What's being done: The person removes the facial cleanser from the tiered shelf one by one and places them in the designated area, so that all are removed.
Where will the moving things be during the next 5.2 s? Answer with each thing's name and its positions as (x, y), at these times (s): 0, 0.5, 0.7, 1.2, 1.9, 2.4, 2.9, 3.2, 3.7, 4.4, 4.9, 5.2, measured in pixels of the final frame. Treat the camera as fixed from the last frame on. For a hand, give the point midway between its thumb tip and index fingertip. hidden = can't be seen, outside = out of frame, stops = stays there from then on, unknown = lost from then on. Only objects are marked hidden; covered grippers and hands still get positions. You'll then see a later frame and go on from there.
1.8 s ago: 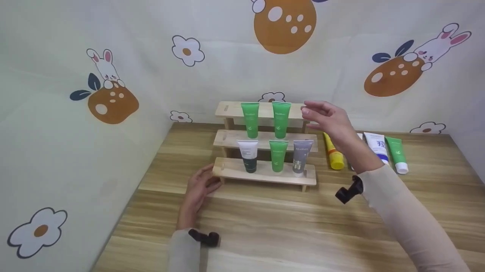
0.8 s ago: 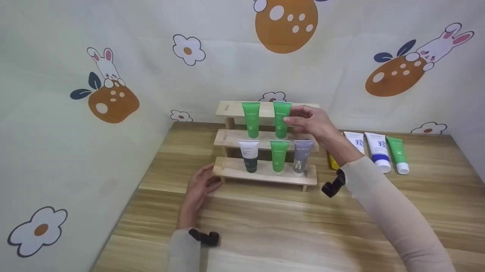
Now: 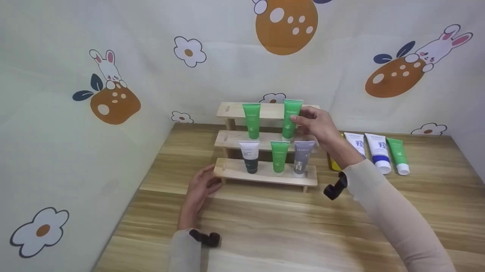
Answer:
green cleanser tube: (290, 119) (319, 117) (339, 115) (381, 119) (413, 136) (425, 150) (418, 154) (416, 157) stops
right hand: (289, 115) (318, 112) (338, 110) (381, 111) (413, 127) (429, 139) (420, 145) (418, 148) (419, 140) (383, 119) (350, 114) (326, 112)

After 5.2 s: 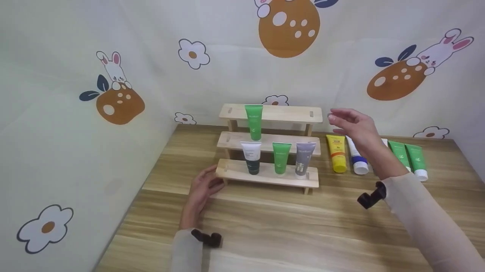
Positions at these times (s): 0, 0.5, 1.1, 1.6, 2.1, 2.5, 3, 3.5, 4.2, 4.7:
green cleanser tube: (255, 122) (255, 122) (255, 122) (255, 122) (255, 121) (254, 122) (261, 120) (278, 114) (313, 112) (329, 122)
right hand: (327, 114) (300, 111) (275, 110) (263, 114) (255, 115) (254, 116) (260, 113) (277, 105) (313, 102) (330, 112)

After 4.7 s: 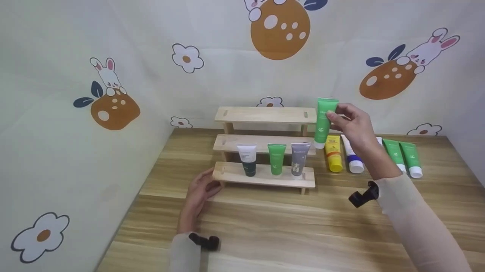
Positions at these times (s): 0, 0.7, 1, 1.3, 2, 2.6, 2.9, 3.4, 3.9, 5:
green cleanser tube: (324, 122) (341, 154) (342, 165) (340, 173) (340, 184) (339, 190) (339, 191) stops
right hand: (324, 112) (341, 142) (342, 152) (340, 160) (339, 171) (336, 177) (336, 178) (337, 178) (338, 180) (315, 155)

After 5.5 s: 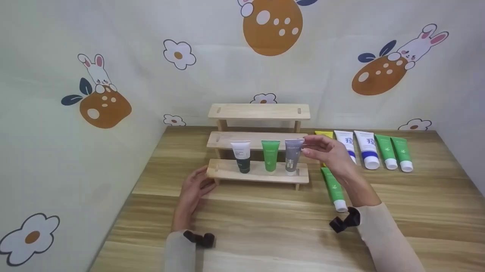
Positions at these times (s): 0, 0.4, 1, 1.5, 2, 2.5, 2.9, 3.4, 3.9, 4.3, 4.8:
gray cleanser tube: (293, 155) (292, 155) (292, 155) (304, 151) (318, 147) (345, 156) (352, 165) (355, 177) (358, 187) stops
right hand: (299, 147) (294, 152) (291, 154) (302, 145) (316, 140) (344, 147) (351, 154) (350, 168) (351, 178) stops

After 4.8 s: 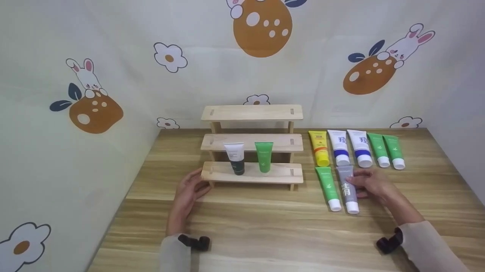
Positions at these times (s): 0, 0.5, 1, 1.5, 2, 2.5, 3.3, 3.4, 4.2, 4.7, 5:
green cleanser tube: (264, 156) (264, 156) (264, 156) (264, 156) (264, 156) (264, 156) (264, 156) (264, 157) (266, 158) (283, 154) (298, 152)
right hand: (345, 178) (347, 177) (341, 165) (318, 157) (297, 158) (281, 158) (265, 158) (265, 158) (265, 155) (283, 153) (298, 150)

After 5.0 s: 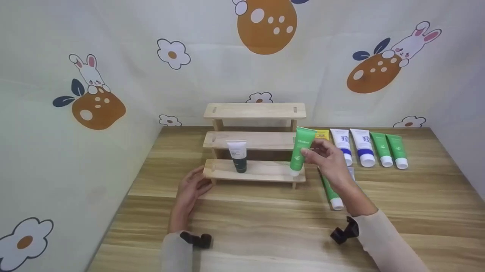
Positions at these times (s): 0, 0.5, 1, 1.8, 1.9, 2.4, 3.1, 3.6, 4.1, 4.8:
green cleanser tube: (301, 150) (327, 152) (353, 160) (371, 176) (371, 179) (373, 185) (372, 188) stops
right hand: (301, 148) (327, 150) (355, 156) (371, 171) (369, 174) (372, 179) (373, 179) (375, 178) (371, 166) (350, 156)

